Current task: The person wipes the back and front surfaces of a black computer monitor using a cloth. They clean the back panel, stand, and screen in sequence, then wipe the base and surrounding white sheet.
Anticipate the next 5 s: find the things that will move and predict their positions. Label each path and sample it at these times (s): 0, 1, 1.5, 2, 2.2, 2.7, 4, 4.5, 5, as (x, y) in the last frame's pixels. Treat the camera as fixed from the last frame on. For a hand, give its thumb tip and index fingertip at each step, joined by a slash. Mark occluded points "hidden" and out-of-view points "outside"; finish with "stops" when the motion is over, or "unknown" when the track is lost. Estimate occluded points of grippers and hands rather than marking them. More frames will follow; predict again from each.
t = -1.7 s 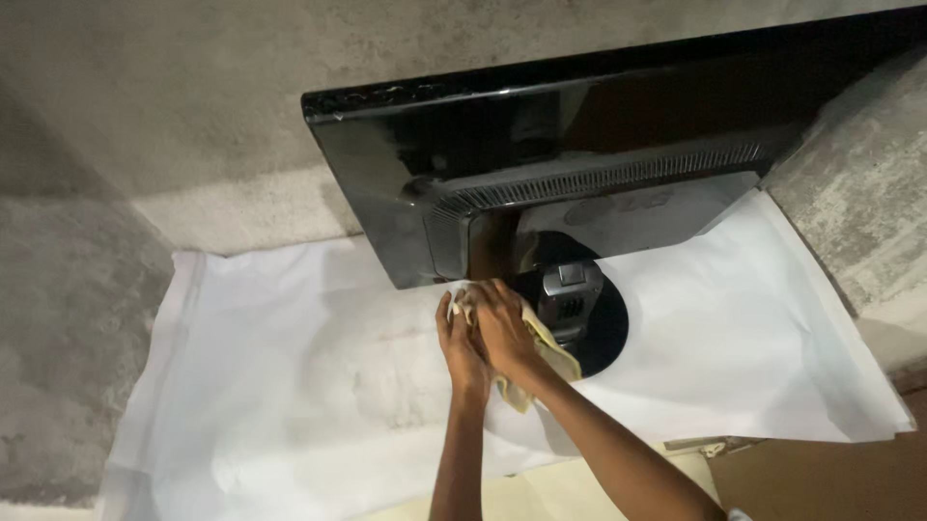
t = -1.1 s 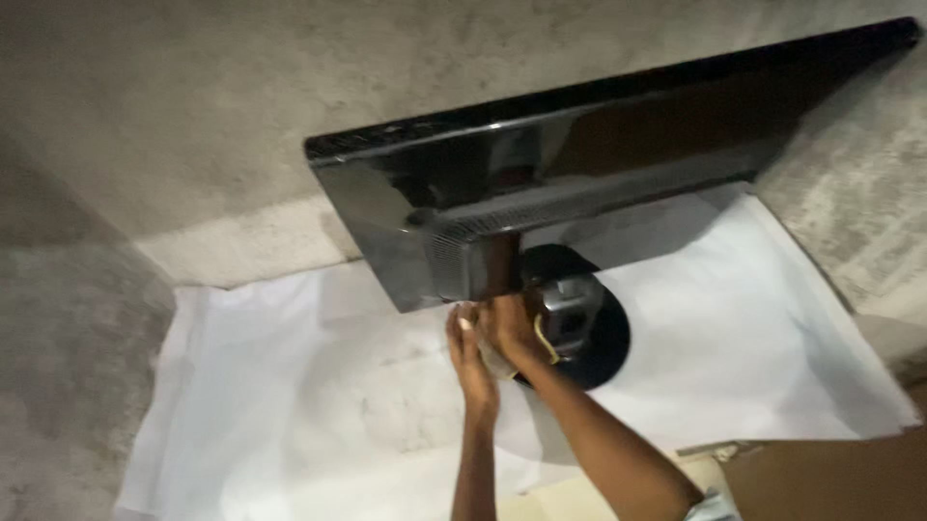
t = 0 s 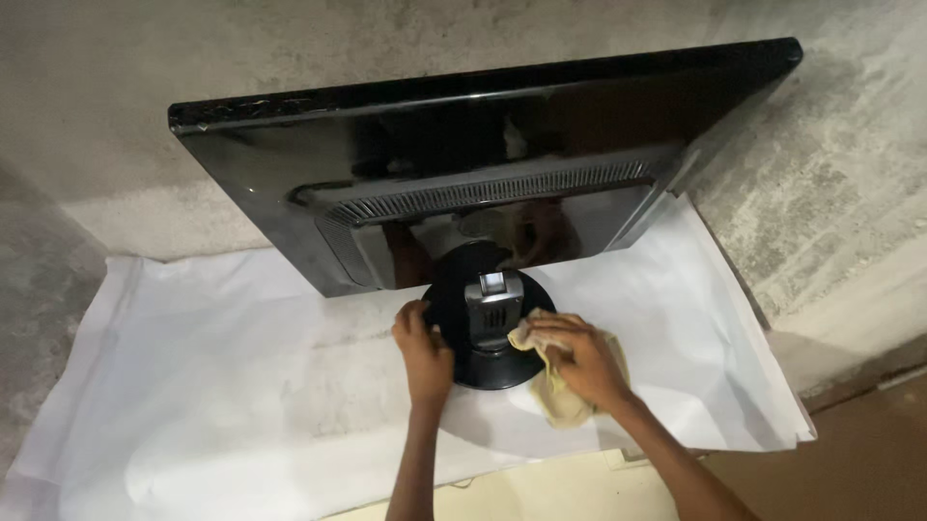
black computer monitor: (485, 181) (485, 181) (485, 181) (485, 181) (485, 181) (485, 181) (500, 145) (465, 178) (474, 194)
pale yellow cloth: (568, 370) (549, 307) (574, 384) (555, 398) (528, 336) (570, 192) (384, 149) (538, 119) (566, 66)
left hand: (434, 332)/(426, 302) (436, 330)/(429, 300) (436, 330)/(431, 302) (434, 323)/(429, 298) (434, 323)/(427, 297) (398, 297)/(397, 276) outside/(208, 69) (341, 226)/(309, 241) (728, 355)/(641, 245)
right hand: (548, 349)/(527, 330) (509, 299)/(503, 285) (534, 377)/(516, 356) (529, 384)/(499, 367) (557, 311)/(540, 288) (543, 94)/(532, 29) (364, 85)/(344, 0) (569, 23)/outside (585, 95)/(551, 27)

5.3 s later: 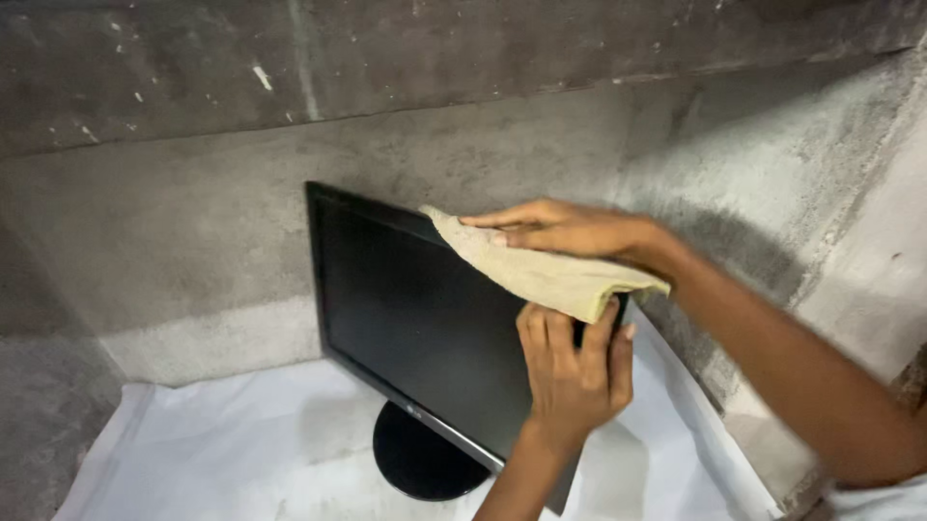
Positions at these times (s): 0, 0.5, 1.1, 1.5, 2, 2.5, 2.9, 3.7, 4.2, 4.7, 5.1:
black computer monitor: (442, 336) (438, 319) (440, 314) (448, 309) (454, 316) (454, 320) stops
pale yellow cloth: (539, 271) (533, 232) (572, 226) (569, 222) (540, 245) (327, 322) (344, 351) (360, 357) (385, 333) (421, 315) (439, 306)
left hand: (632, 328)/(612, 295) (643, 271)/(635, 249) (462, 255)/(456, 246) (407, 199)/(385, 211) (371, 232)/(356, 214) (239, 254)/(271, 253) (228, 262)/(265, 251) (222, 265)/(264, 252) (276, 266)/(266, 247) (289, 266)/(271, 252) (300, 263)/(258, 249)
right hand: (505, 248)/(477, 228) (523, 230)/(460, 202) (504, 234)/(477, 197) (504, 224)/(479, 194) (508, 224)/(495, 195) (302, 317)/(284, 275) (301, 366)/(289, 321) (317, 355)/(321, 336) (352, 343)/(346, 314) (387, 327)/(389, 309) (411, 323)/(414, 307)

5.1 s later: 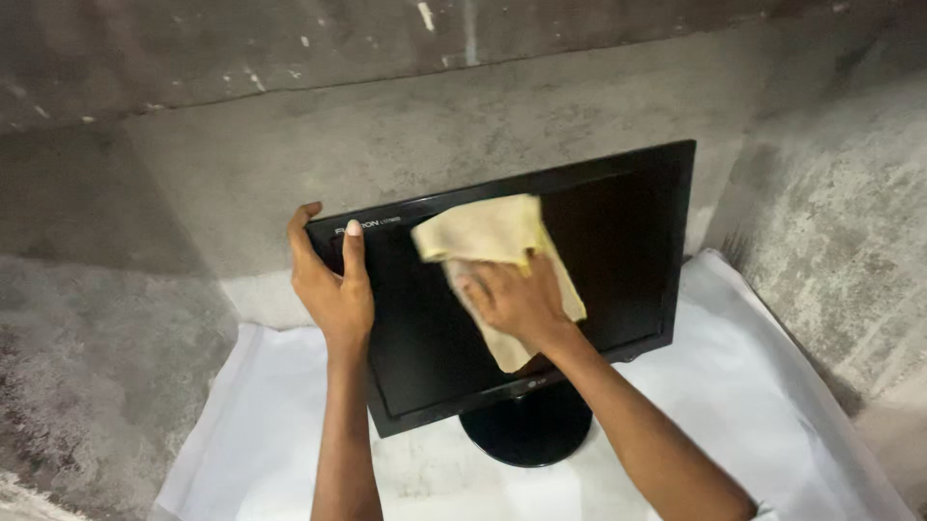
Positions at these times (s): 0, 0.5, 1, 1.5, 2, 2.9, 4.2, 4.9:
pale yellow cloth: (498, 269) (517, 292) (507, 303) (531, 277) (546, 272) (593, 262) (636, 284) (636, 274)
left hand: (353, 222)/(313, 206) (359, 220)/(299, 206) (354, 219)/(290, 205) (348, 224)/(292, 211) (398, 210)/(358, 181) (481, 210)/(464, 178) (476, 210)/(463, 182) (510, 282)/(502, 247)
right hand: (468, 285)/(473, 268) (483, 298)/(488, 267) (477, 315)/(480, 296) (505, 294)/(503, 274) (512, 288)/(513, 266) (563, 257)/(569, 238) (601, 276)/(611, 258) (604, 278)/(608, 264)

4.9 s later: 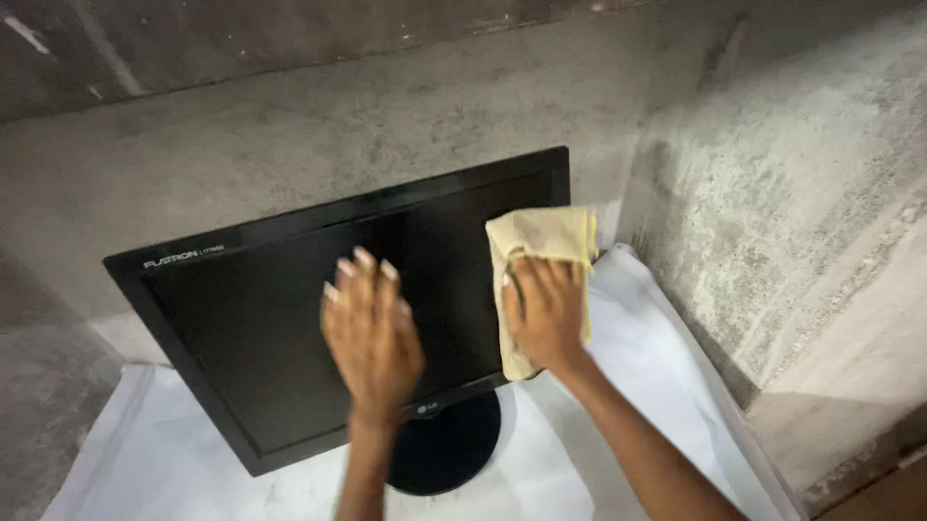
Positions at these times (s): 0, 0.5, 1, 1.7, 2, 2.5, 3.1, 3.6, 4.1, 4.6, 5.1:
pale yellow cloth: (540, 282) (459, 314) (471, 286) (470, 275) (466, 291) (466, 293) (500, 335) (515, 330) (512, 346) (515, 393) (500, 399)
left hand: (399, 305)/(387, 268) (427, 362)/(420, 327) (430, 363)/(421, 325) (441, 361)/(421, 326) (446, 362)/(420, 327) (440, 357)/(422, 324) (430, 356)/(416, 324) stops
right hand: (507, 288)/(513, 273) (432, 306)/(435, 290) (456, 280)/(461, 276) (452, 266)/(457, 257) (449, 283)/(453, 280) (456, 291)/(456, 277) (491, 331)/(501, 314) (508, 324)/(530, 290) (509, 332)/(523, 314) (507, 382)/(516, 367) (486, 395)/(491, 378)

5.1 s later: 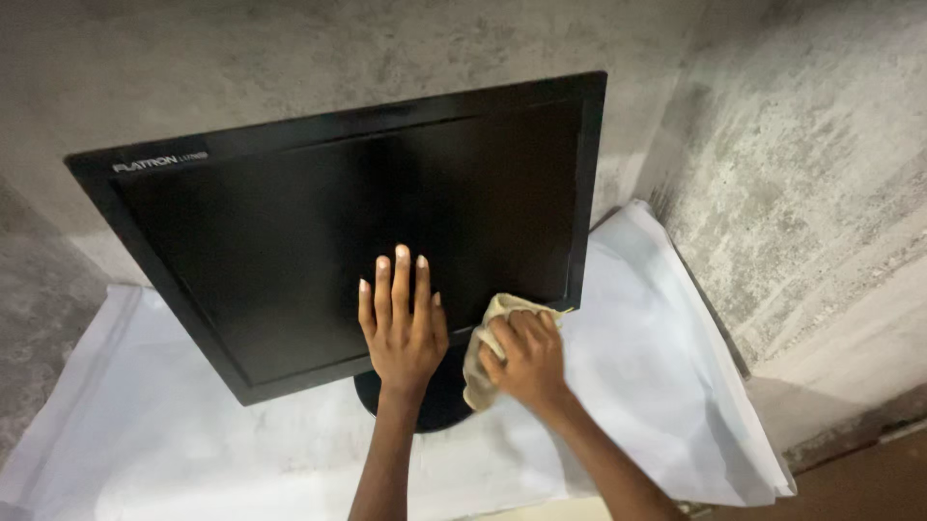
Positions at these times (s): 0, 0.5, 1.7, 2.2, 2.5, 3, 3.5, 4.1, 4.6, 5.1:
pale yellow cloth: (500, 344) (487, 324) (410, 320) (412, 291) (380, 323) (370, 298) (327, 291) (234, 292) (309, 388) (406, 438)
left hand: (432, 293)/(420, 258) (420, 299)/(420, 261) (199, 339)/(152, 334) (215, 341)/(236, 343) (219, 336)/(230, 332) (213, 338)/(223, 332) (210, 339)/(219, 330) (191, 352)/(221, 325) (231, 355)/(265, 351) (352, 446)/(360, 423)
right hand: (485, 339)/(493, 323) (473, 312)/(484, 290) (386, 307)/(395, 290) (399, 256)/(405, 245) (367, 312)/(360, 296) (356, 291)/(341, 266) (302, 271)/(301, 252) (209, 286)/(198, 261) (290, 415)/(287, 399) (448, 424)/(445, 406)

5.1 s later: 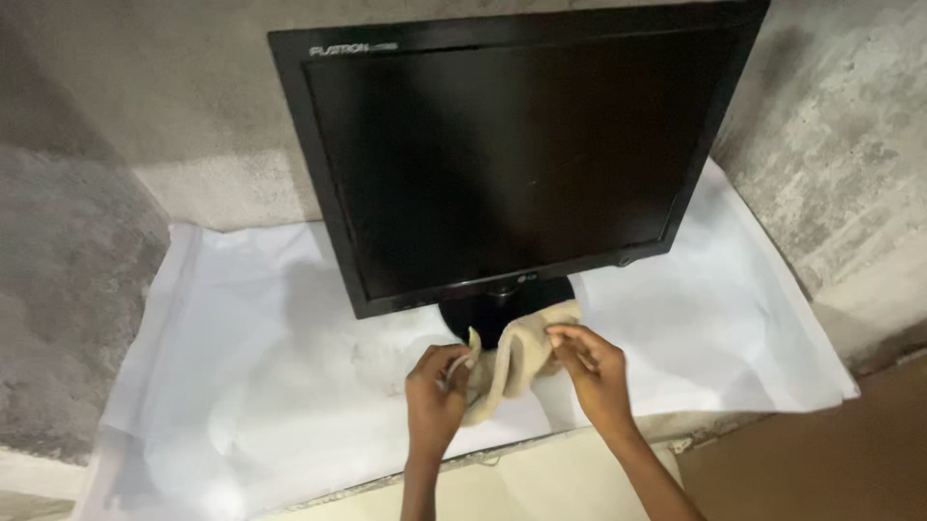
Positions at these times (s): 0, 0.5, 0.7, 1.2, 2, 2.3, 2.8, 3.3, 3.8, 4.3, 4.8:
pale yellow cloth: (516, 359) (502, 320) (514, 319) (507, 320) (512, 323) (514, 310) (514, 312) (511, 319) (501, 312) (500, 321) (500, 321)
left hand: (463, 370)/(467, 349) (456, 358)/(437, 344) (504, 336)/(504, 320) (464, 321)/(455, 311) (483, 313)/(466, 291) (515, 338)/(499, 310) (506, 330)/(495, 302) (479, 309)/(471, 298) (451, 301)/(432, 297) (460, 307)/(437, 298) (459, 307)/(439, 289)
right hand: (558, 344)/(550, 329) (546, 322)/(543, 300) (543, 321)/(531, 300) (533, 303)/(534, 284) (533, 335)/(536, 300) (526, 302)/(532, 270) (528, 298)/(529, 274) (538, 343)/(538, 307) (539, 280)/(542, 274) (529, 282)/(538, 259) (525, 287)/(533, 265)

